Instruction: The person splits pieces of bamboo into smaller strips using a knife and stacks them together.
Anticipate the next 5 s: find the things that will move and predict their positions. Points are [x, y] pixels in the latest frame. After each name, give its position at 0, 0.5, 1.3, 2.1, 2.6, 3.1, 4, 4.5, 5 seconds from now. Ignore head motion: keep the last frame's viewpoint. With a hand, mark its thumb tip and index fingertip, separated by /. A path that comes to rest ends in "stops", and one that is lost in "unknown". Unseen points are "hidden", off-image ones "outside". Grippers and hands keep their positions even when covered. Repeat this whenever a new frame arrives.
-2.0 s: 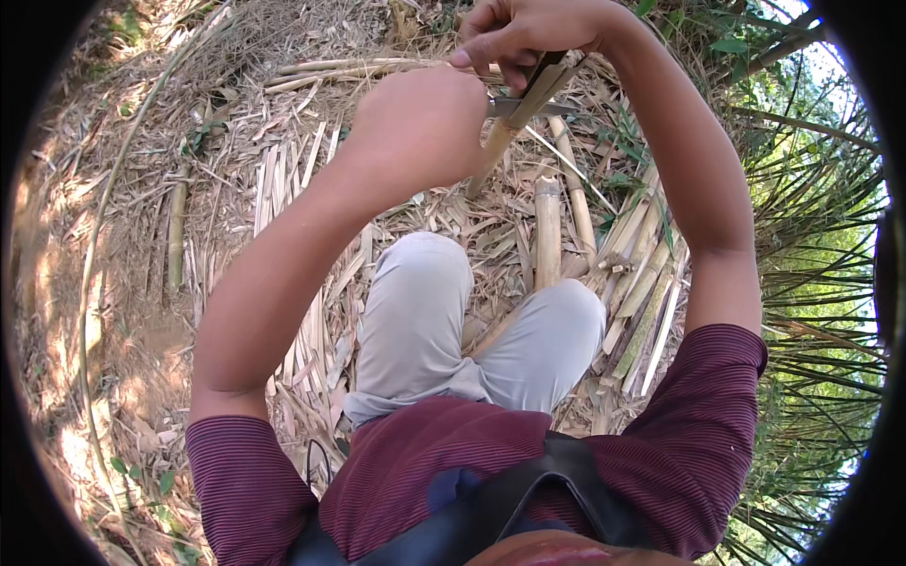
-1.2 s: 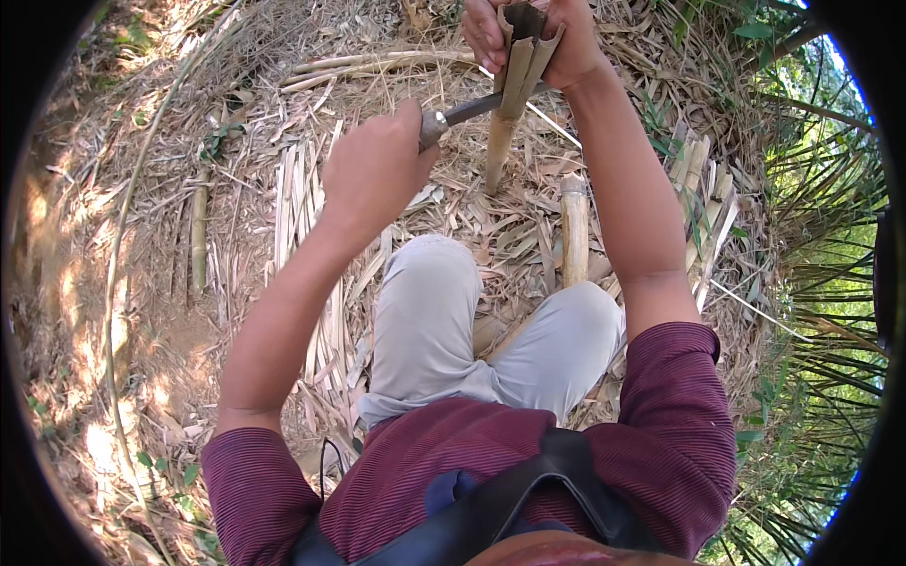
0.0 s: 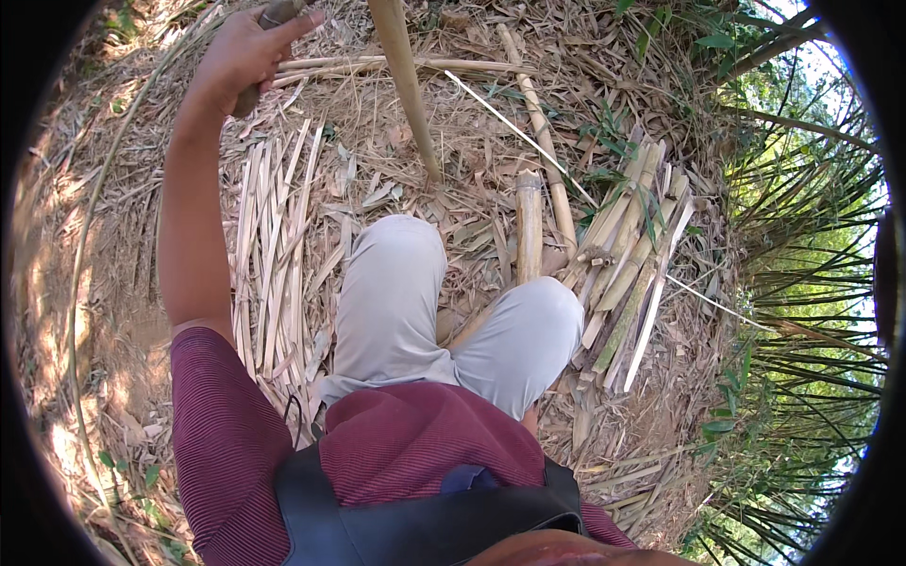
large knife: [293, 6] outside [381, 10] [402, 23] [405, 14] [369, 25] [358, 32] [329, 46] [343, 44]
thick bamboo club: [529, 233] [529, 233] [812, 85] [716, 74] [545, 82] [731, 39] [720, 21] [506, 124] [650, 48]
wide bamboo piece with dark inner end: [402, 64] [366, 1] [398, 33] [413, 46] [414, 53] [387, 57] [380, 62] [356, 66] [376, 81]
left hand: [310, 30]/[289, 44] outside [360, 44]/[345, 46] [378, 50]/[362, 52] [373, 42]/[365, 41] [339, 52]/[332, 51] [331, 58]/[329, 55] [299, 73]/[289, 70] [330, 50]/[318, 53]
right hand: [506, 410]/[526, 402] [518, 396]/[532, 400] [727, 72]/[757, 79] [669, 128]/[693, 117] [543, 155]/[553, 136] outside outside [492, 186]/[504, 180] outside/[620, 3]

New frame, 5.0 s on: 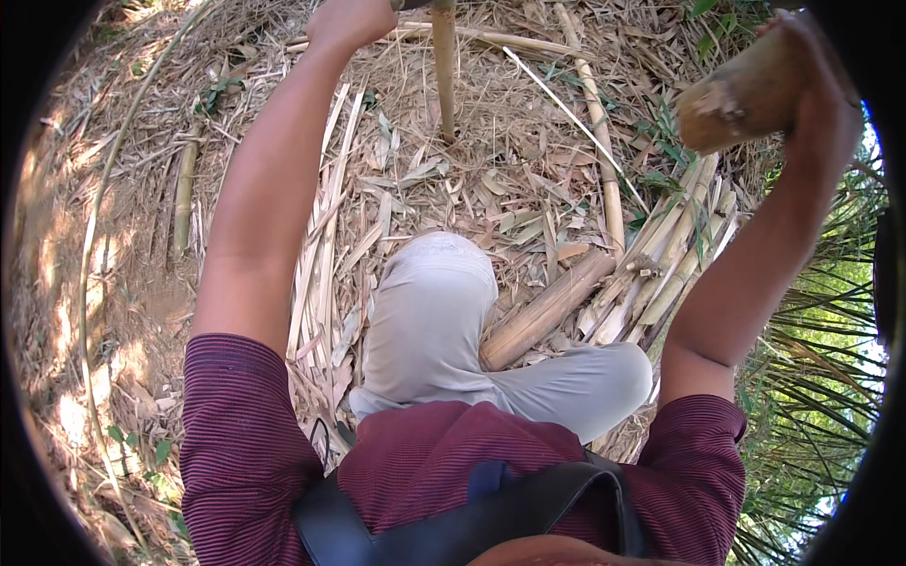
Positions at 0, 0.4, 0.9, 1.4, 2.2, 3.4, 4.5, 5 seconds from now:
large knife: [409, 3] [403, 5] [407, 7] [393, 10] [394, 30] [425, 76] [444, 80] [448, 76]
thick bamboo club: [764, 88] [611, 129] [696, 55] [602, 106] [570, 122] [568, 91] [553, 96] [554, 85]
wide bamboo piece with dark inner end: [444, 50] [436, 39] [438, 47] [420, 24] [430, 49] [435, 32] [463, 23] [460, 41]
left hand: [393, 8]/[377, 11] [367, 31]/[352, 31] [375, 32]/[359, 28] [362, 38]/[351, 33] [396, 51]/[383, 54] [416, 105]/[402, 108] [430, 107]/[424, 106] [438, 102]/[428, 104]
right hand: [749, 34]/[747, 33] [586, 170]/[594, 153] [671, 12]/[670, 4] [577, 203]/[587, 183] [561, 175]/[581, 144] [565, 195]/[591, 158] [542, 181]/[556, 163] [541, 173]/[566, 151]

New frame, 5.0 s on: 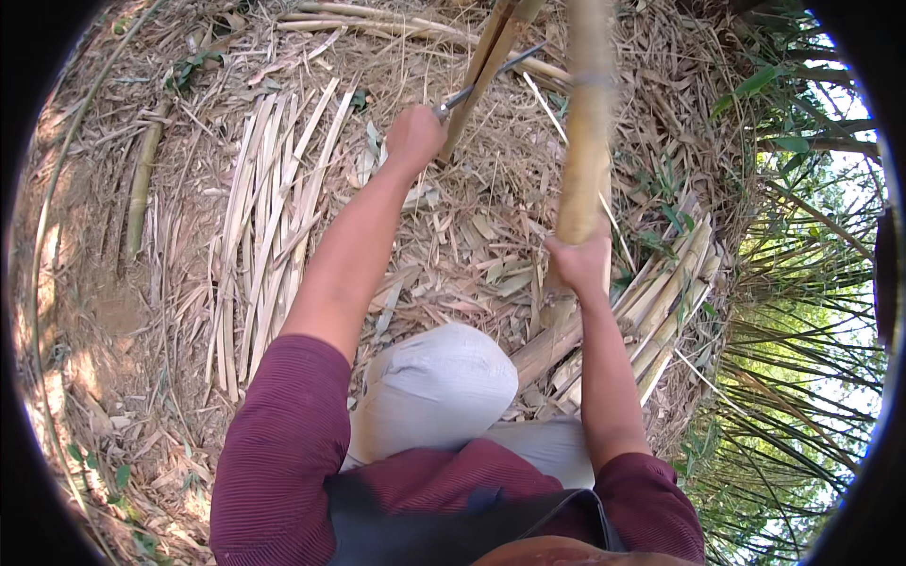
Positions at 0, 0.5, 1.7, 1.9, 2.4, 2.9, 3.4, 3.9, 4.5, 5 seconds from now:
large knife: [459, 98] [422, 121] [417, 134] [412, 142] [344, 104] [166, 411] [142, 392] [135, 377] [134, 385] [135, 374]
thick bamboo club: [586, 141] [573, 134] [490, 178] [493, 184] [513, 214] [484, 187] [502, 166] [294, 126] [185, 169] [219, 273]
wide bamboo piece with dark inner end: [481, 59] [425, 55] [418, 86] [392, 74] [334, 45] [87, 432] [103, 377] [94, 349] [103, 362] [113, 355]
left hand: [442, 128]/[429, 127] [404, 143]/[398, 145] [401, 154]/[392, 154] [397, 165]/[388, 165] [315, 145]/[305, 148] [186, 435]/[190, 448] [159, 417]/[159, 422] [146, 407]/[146, 407] [145, 411]/[146, 410] [140, 403]/[141, 401]
right hand: [553, 240]/[582, 217] [548, 204]/[569, 182] [494, 246]/[517, 230] [495, 252]/[515, 239] [492, 282]/[510, 272] [475, 257]/[502, 252] [483, 234]/[487, 235] [325, 269]/[333, 236] [190, 322]/[181, 272] [231, 340]/[222, 308]

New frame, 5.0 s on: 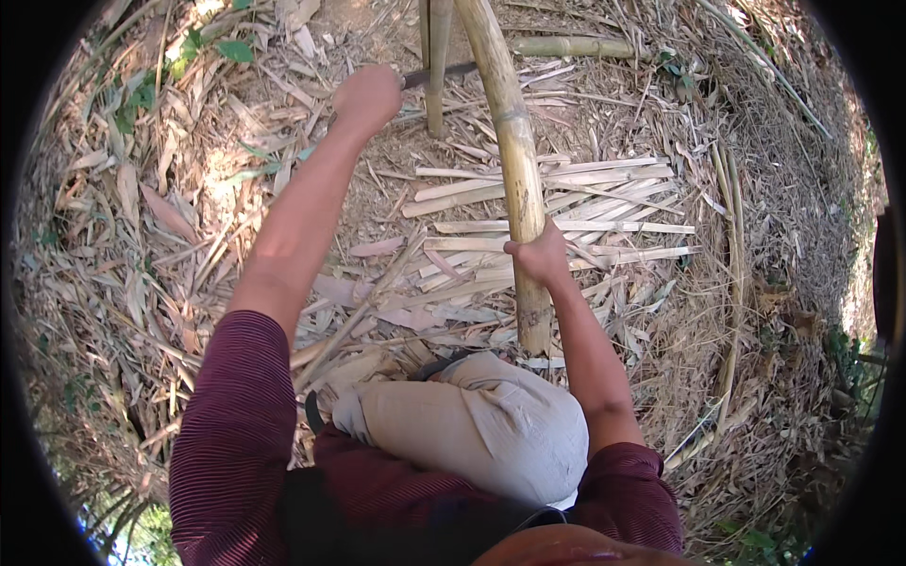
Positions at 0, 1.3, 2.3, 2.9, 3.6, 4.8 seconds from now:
large knife: [416, 78] [457, 105] [422, 114] [633, 319] [576, 366] hidden
thick bamboo club: [518, 163] [729, 220] [600, 239] [609, 342] stops
wide bamboo piece with dark inner end: [437, 42] [511, 64] [431, 5] [792, 180] [762, 470] [751, 435]
narrow bamboo strip: hidden hidden hidden hidden [760, 465] [729, 398]
left hand: [378, 87]/[373, 85] [426, 126]/[414, 126] [403, 141]/[391, 142] [590, 306]/[579, 295] [557, 350]/[551, 333] [829, 426]/[799, 412]
right hand: [514, 231]/[535, 208] [658, 260]/[685, 253] [572, 358]/[609, 343] [634, 403]/[651, 408] [741, 486]/[744, 464] [708, 428]/[705, 425]

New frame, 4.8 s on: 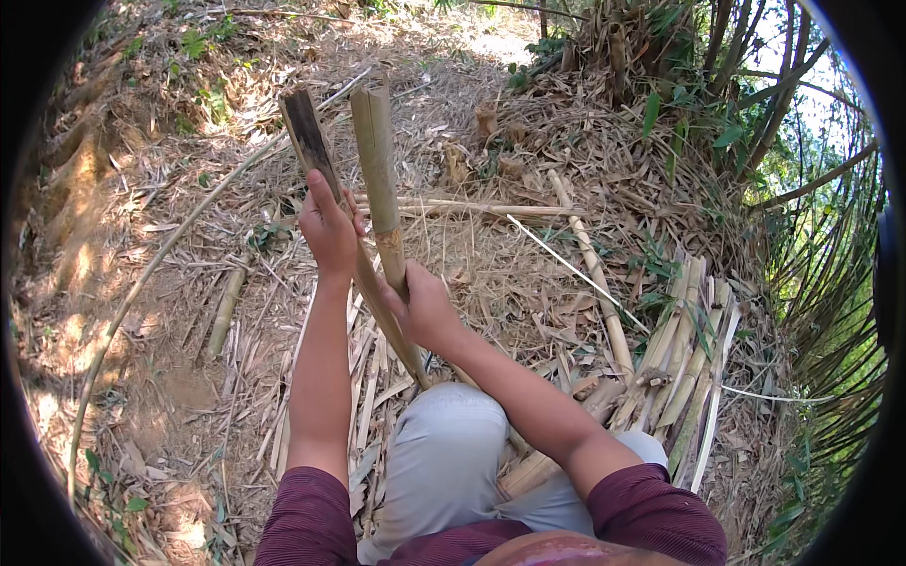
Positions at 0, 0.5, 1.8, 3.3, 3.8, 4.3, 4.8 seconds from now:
wide bamboo piece with dark inner end: [354, 248] [305, 278] [417, 165] [545, 279] [627, 226] [693, 335] [711, 346]
narrow bamboo strip: [392, 255] [441, 254] [678, 282] [706, 347] stops
left hand: [310, 173]/[345, 196] [240, 201]/[271, 218] [165, 147]/[280, 86] [377, 126]/[435, 127] [490, 160]/[484, 172] [617, 247]/[611, 252] [604, 235]/[603, 243]
right hand: [383, 284]/[400, 281] [418, 277]/[429, 279] [707, 292]/[685, 296] [626, 320]/[647, 292] [643, 324]/[653, 320] [672, 369]/[682, 379] [689, 387]/[708, 389]

